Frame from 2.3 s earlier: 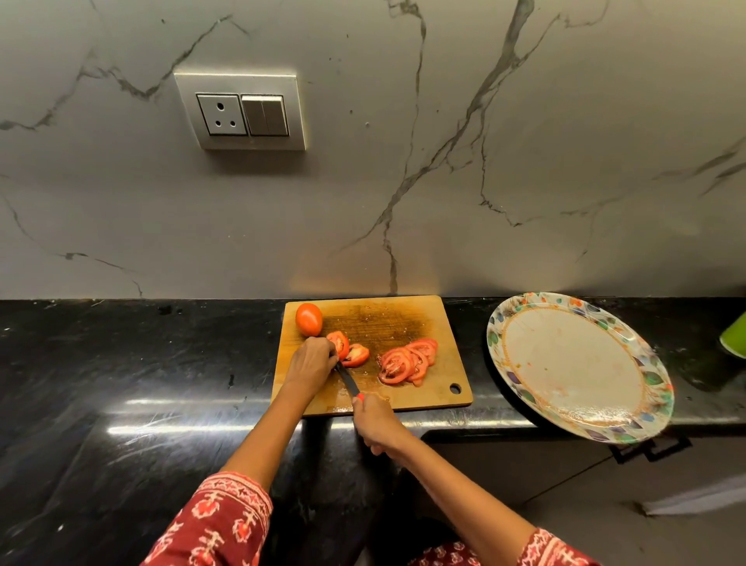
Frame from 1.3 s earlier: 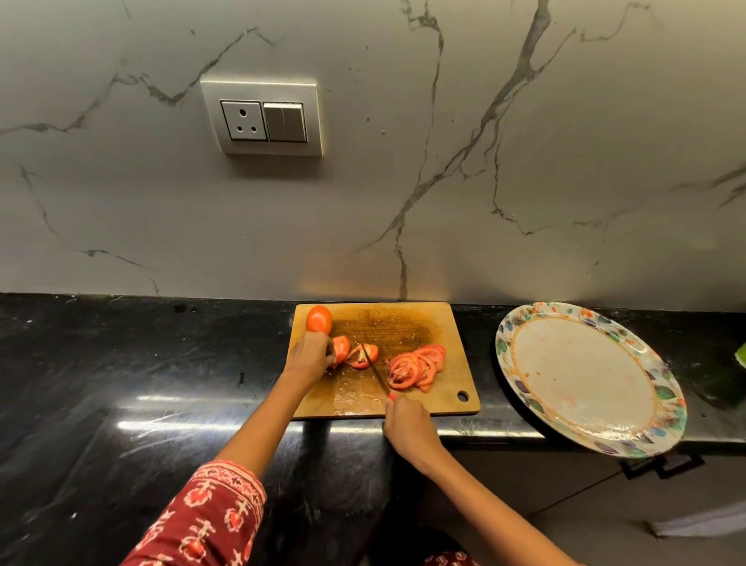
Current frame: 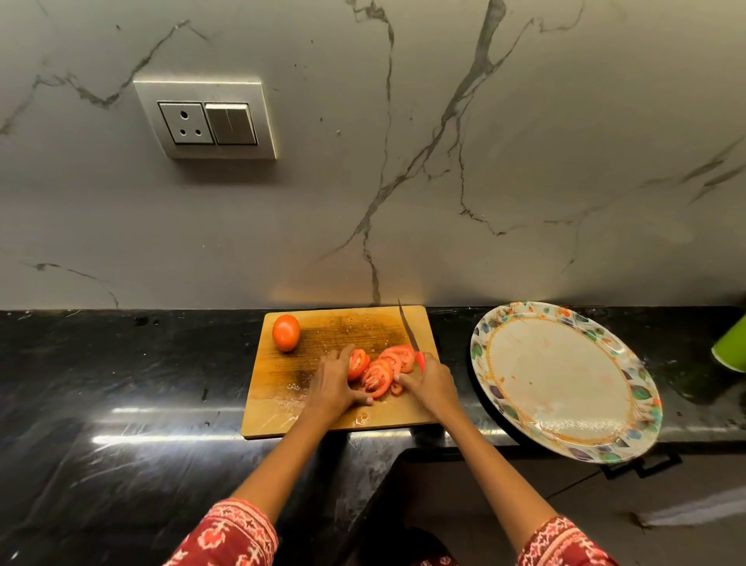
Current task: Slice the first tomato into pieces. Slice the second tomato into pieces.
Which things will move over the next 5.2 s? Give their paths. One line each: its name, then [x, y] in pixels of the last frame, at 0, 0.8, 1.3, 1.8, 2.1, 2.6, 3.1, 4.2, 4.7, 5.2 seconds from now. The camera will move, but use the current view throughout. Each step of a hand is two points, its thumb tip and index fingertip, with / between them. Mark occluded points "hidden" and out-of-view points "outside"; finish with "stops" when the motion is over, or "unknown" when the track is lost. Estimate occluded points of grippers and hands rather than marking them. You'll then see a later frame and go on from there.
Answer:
red-handled knife: [411, 337] [414, 327] [409, 324] [381, 333] [376, 346] [371, 356] [362, 357] [346, 370] stops
whole tomato: [286, 333] [286, 333] [286, 333] [289, 328] [297, 337] [315, 365] [322, 374] [335, 371] stops
tomato end chunk: [358, 363] [384, 336] [389, 326] stops
pile of tomato slices: [388, 369] [398, 348] stops
left hand: [374, 397]/[351, 341] [394, 358]/[378, 319] [361, 350]/[349, 325] [310, 334]/[289, 314] [312, 352]/[299, 322] [327, 383]/[322, 348] [338, 393]/[329, 353] [347, 387]/[330, 353] stops
right hand: [394, 375]/[412, 364] [392, 377]/[419, 349] [399, 369]/[416, 345] [371, 371]/[380, 366] [370, 384]/[379, 377] [362, 395]/[372, 391] [362, 383]/[361, 392] [356, 397]/[356, 393] [349, 396]/[350, 391] [358, 405]/[355, 400]

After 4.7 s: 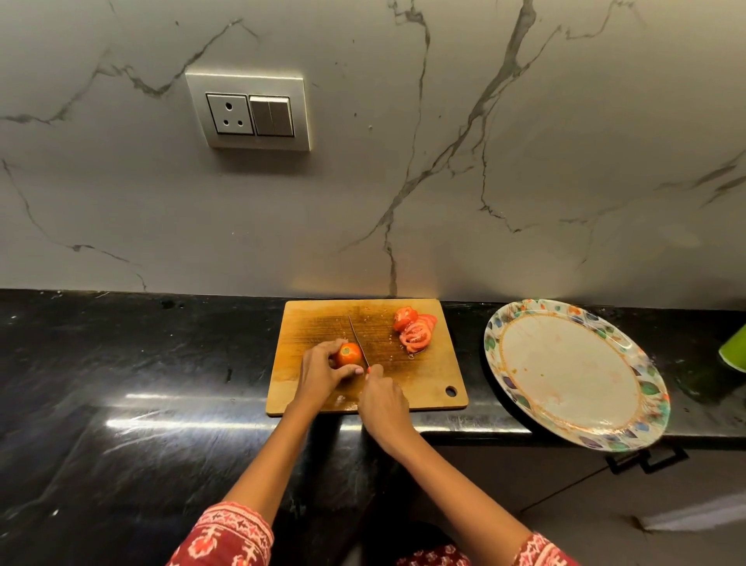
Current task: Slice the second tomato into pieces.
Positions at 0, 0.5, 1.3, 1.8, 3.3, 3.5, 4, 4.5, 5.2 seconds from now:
red-handled knife: [361, 352] [365, 357] [363, 378] [364, 352] [354, 340] [365, 366] [365, 373] [371, 352] [362, 345]
right hand: [370, 379]/[370, 375] [378, 387]/[375, 383] [376, 400]/[373, 391] [374, 379]/[376, 378] [371, 375]/[371, 360] [374, 387]/[374, 376] [374, 386]/[373, 374] [380, 379]/[381, 383] [371, 368]/[373, 362]

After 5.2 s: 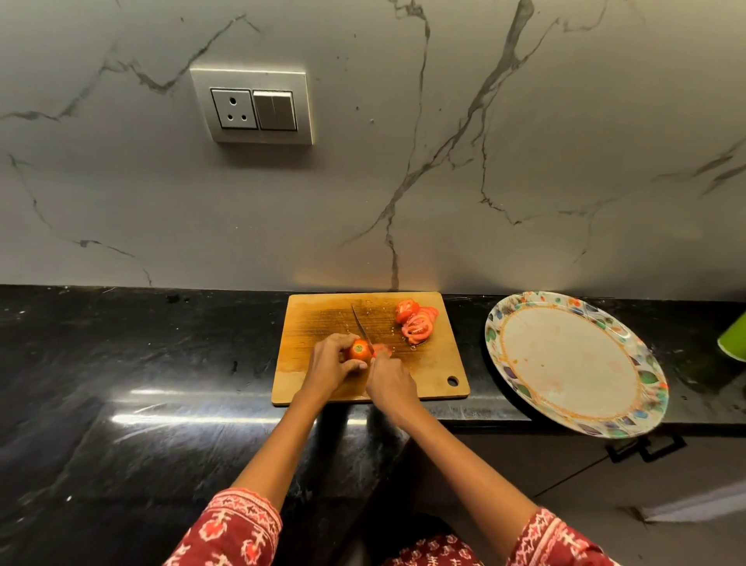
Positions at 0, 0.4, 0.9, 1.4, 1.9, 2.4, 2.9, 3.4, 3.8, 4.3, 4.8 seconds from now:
red-handled knife: [365, 335] [365, 338] [357, 330] [368, 364] [376, 382] [372, 348] [370, 347] [364, 342] [362, 335] [359, 333] [366, 353]
right hand: [374, 358]/[376, 352] [378, 362]/[380, 348] [375, 362]/[376, 351] [373, 380]/[375, 378] [388, 401]/[389, 397] [381, 369]/[381, 366] [381, 369]/[384, 366] [379, 369]/[380, 364] [374, 361]/[375, 355] [373, 364]/[375, 359] [374, 375]/[376, 371]

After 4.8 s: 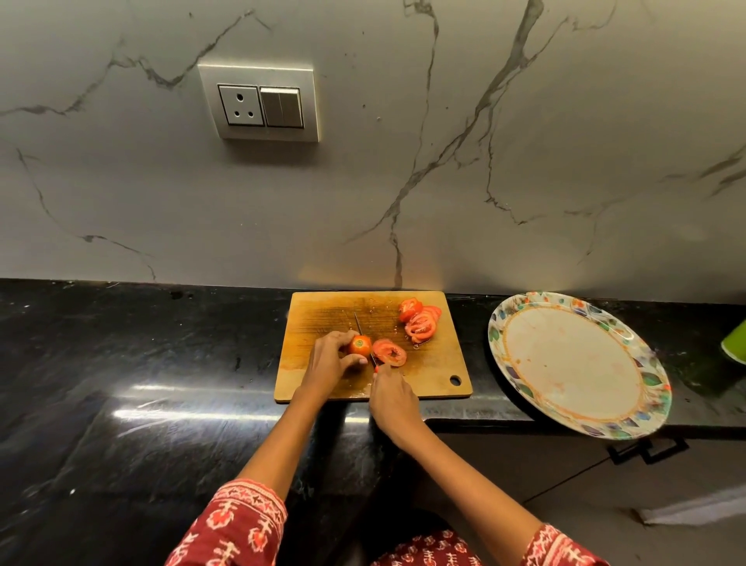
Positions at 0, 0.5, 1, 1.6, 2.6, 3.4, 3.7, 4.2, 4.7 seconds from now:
red-handled knife: [369, 351] [370, 360] [368, 363] [372, 338] [362, 330] [370, 344] [359, 331] [372, 365] [380, 380]
right hand: [378, 373]/[379, 369] [376, 371]/[378, 368] [377, 380]/[378, 373] [384, 363]/[386, 362] [376, 354]/[375, 347] [380, 367]/[383, 364] [376, 364]/[378, 359] [379, 377]/[379, 375] [393, 399]/[394, 398]

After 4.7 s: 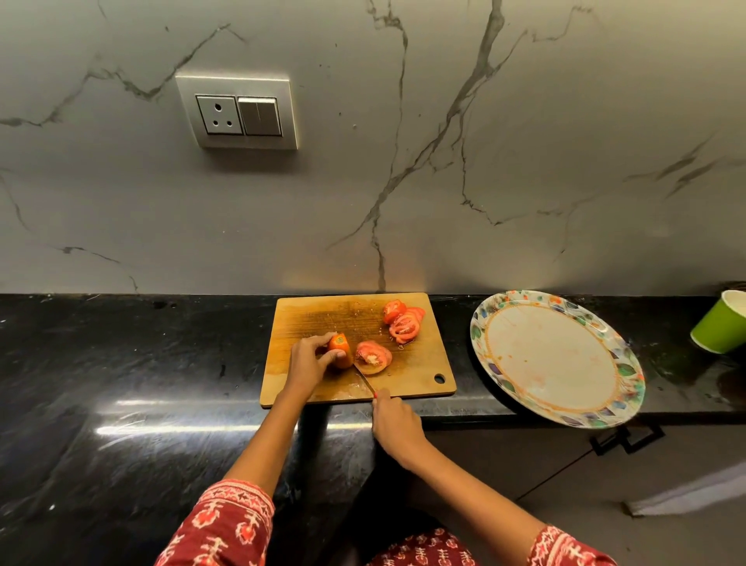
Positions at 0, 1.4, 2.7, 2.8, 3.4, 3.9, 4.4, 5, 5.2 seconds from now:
red-handled knife: [365, 380] [358, 346] [351, 334] [354, 346] [348, 337] [343, 334] [357, 369] [356, 339] [353, 343]
right hand: [378, 399]/[379, 398] [368, 368]/[371, 370] [361, 362]/[363, 357] [361, 368]/[365, 367] [360, 367]/[362, 367] [360, 367]/[361, 368] [362, 380]/[364, 376] [367, 364]/[370, 365] [364, 369]/[368, 369]

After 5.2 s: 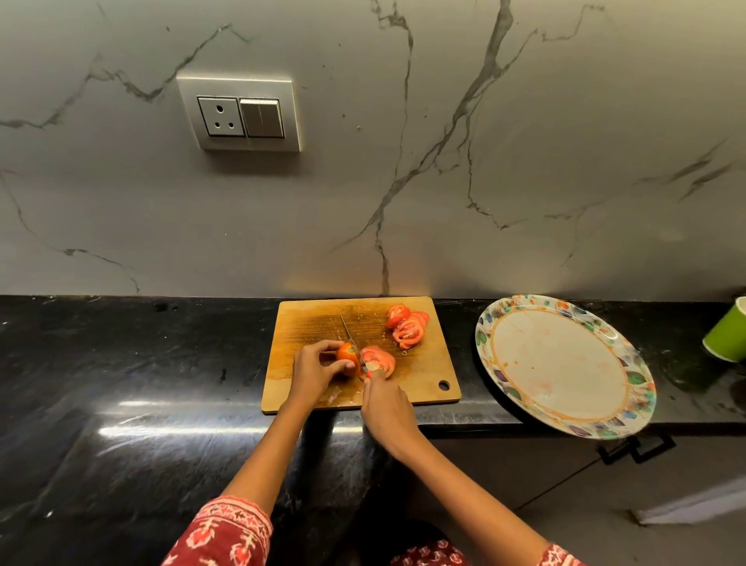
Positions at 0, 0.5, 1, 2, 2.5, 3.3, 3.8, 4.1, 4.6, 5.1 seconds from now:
red-handled knife: [356, 349] [357, 347] [356, 350] [358, 343] [359, 344] [352, 339] [349, 338] [346, 338] [360, 380] [377, 362]
right hand: [367, 376]/[371, 376] [368, 375]/[372, 374] [365, 375]/[370, 374] [366, 369]/[369, 368] [368, 375]/[373, 370] [357, 364]/[360, 362] [361, 371]/[365, 371] [358, 370]/[362, 371] [370, 397]/[369, 392] [385, 379]/[386, 386]

